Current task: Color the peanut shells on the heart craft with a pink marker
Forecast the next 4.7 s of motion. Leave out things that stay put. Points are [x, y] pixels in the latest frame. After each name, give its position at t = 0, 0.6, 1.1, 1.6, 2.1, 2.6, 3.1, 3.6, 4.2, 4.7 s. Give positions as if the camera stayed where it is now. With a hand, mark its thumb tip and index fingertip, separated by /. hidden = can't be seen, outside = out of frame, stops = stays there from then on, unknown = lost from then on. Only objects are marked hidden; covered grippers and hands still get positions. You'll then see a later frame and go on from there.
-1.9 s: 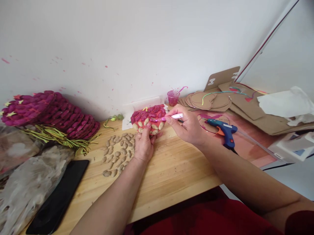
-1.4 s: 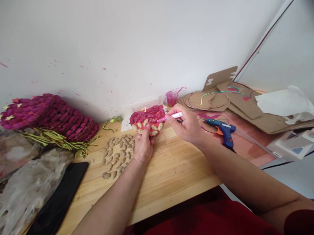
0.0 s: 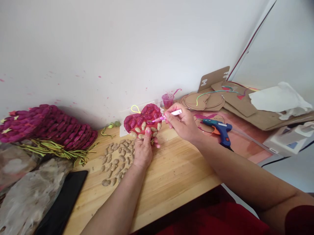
right hand: [164, 114]/[168, 116] [164, 114]/[166, 116] [162, 120]/[163, 121] [162, 118]/[165, 120] [163, 116]/[165, 117] [162, 115]/[167, 118] [162, 115]/[167, 116] [164, 112]/[169, 115] stops

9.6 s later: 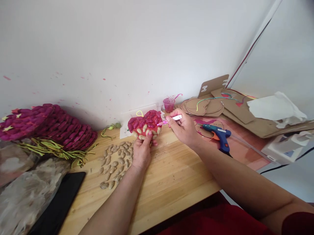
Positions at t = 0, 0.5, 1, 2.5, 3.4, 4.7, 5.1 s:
pink and white marker: [170, 120] [181, 98] [171, 96] [169, 95] [177, 93] [168, 120] [170, 119]
left hand: [155, 130]/[152, 132] [154, 129]/[154, 134] [156, 129]/[156, 135] [158, 130]/[155, 135] [156, 130]/[154, 136] [158, 132]/[157, 139] [158, 132]/[156, 140]
right hand: [165, 116]/[170, 119] [176, 94]/[179, 96] [169, 97]/[169, 97] [166, 95]/[167, 98] [174, 87]/[177, 94] [162, 119]/[167, 120] [162, 118]/[168, 120]

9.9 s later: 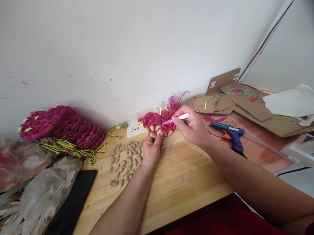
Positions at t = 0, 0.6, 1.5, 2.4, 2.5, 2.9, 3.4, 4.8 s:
pink and white marker: [176, 119] [173, 122] [169, 126] [171, 124] [172, 123] [170, 125] stops
right hand: [170, 117]/[176, 119] [167, 122]/[172, 124] [166, 125]/[168, 127] [167, 124]/[169, 126] [166, 124]/[169, 126] [165, 125]/[168, 127] [163, 127]/[166, 128] [163, 128]/[166, 129]

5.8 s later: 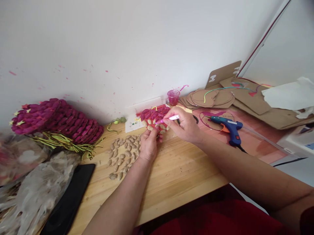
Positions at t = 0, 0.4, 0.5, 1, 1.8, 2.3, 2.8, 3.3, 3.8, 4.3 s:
pink and white marker: [168, 119] [168, 119] [167, 120] [167, 127] [167, 123] [168, 121] stops
right hand: [164, 119]/[167, 121] [164, 120]/[167, 122] [163, 122]/[166, 124] [162, 125]/[166, 129] [162, 124]/[165, 125] [165, 121]/[168, 122] stops

